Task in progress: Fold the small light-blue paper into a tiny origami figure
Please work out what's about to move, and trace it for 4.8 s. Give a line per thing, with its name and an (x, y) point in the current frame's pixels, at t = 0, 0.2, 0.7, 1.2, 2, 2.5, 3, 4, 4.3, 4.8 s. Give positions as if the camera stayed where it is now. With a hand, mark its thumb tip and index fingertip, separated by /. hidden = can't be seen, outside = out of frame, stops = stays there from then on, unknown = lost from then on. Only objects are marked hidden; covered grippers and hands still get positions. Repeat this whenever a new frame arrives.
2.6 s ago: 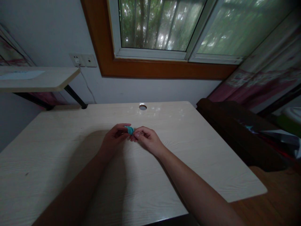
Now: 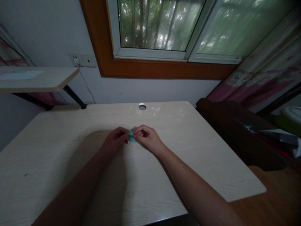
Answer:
right hand: (133, 137)/(135, 135) (134, 137)/(134, 136) (132, 138)/(132, 134) (135, 133)/(134, 133) (134, 135)/(135, 135) (137, 133)/(138, 133) (136, 135)/(136, 134) (137, 131)/(138, 132) (136, 132)/(137, 132) (135, 130)/(134, 132)

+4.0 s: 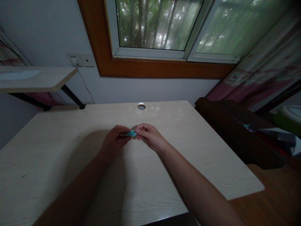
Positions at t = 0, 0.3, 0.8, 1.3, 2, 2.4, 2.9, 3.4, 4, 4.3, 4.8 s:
small light-blue folded paper: (132, 134) (133, 138) (132, 135) (129, 131) (128, 132) (128, 133) (128, 133) stops
right hand: (136, 131)/(137, 132) (135, 132)/(136, 132) (134, 130)/(133, 132) (136, 130)/(134, 130) (134, 133)/(132, 133) (134, 133)/(132, 133) (134, 134)/(131, 134) (133, 136)/(130, 134) (133, 136)/(129, 134) (133, 136)/(130, 134) (133, 134)/(132, 127)

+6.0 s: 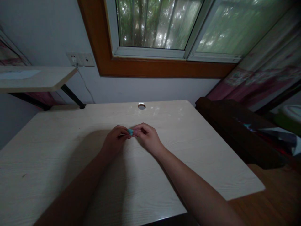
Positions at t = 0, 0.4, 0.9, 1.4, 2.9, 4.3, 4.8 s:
left hand: (130, 135)/(128, 136) (126, 132)/(125, 132) (129, 135)/(127, 134) (128, 135)/(127, 136) (129, 135)/(130, 133) (128, 137)/(130, 135) (120, 130)/(123, 127)

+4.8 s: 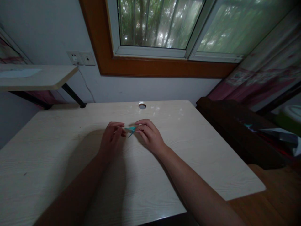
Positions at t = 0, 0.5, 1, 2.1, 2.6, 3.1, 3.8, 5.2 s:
left hand: (121, 129)/(123, 126) (129, 133)/(127, 129) (130, 135)/(128, 130) (126, 130)/(127, 130) (128, 134)/(125, 130) (129, 134)/(128, 131) (124, 129)/(124, 131) (126, 130)/(126, 128)

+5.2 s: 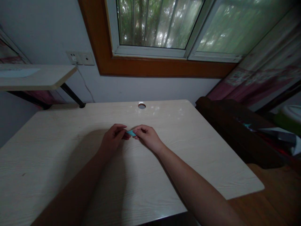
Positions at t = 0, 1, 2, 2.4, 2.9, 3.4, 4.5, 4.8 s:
left hand: (126, 130)/(125, 128) (129, 134)/(127, 130) (129, 133)/(127, 130) (129, 133)/(129, 137) (131, 135)/(130, 140) (131, 136)/(130, 142) (129, 133)/(130, 138) (128, 131)/(128, 137)
right hand: (134, 131)/(134, 132) (133, 133)/(132, 130) (132, 132)/(134, 129) (132, 132)/(134, 128) (133, 132)/(133, 128) (136, 128)/(137, 125) (135, 129)/(134, 132) (134, 130)/(133, 134)

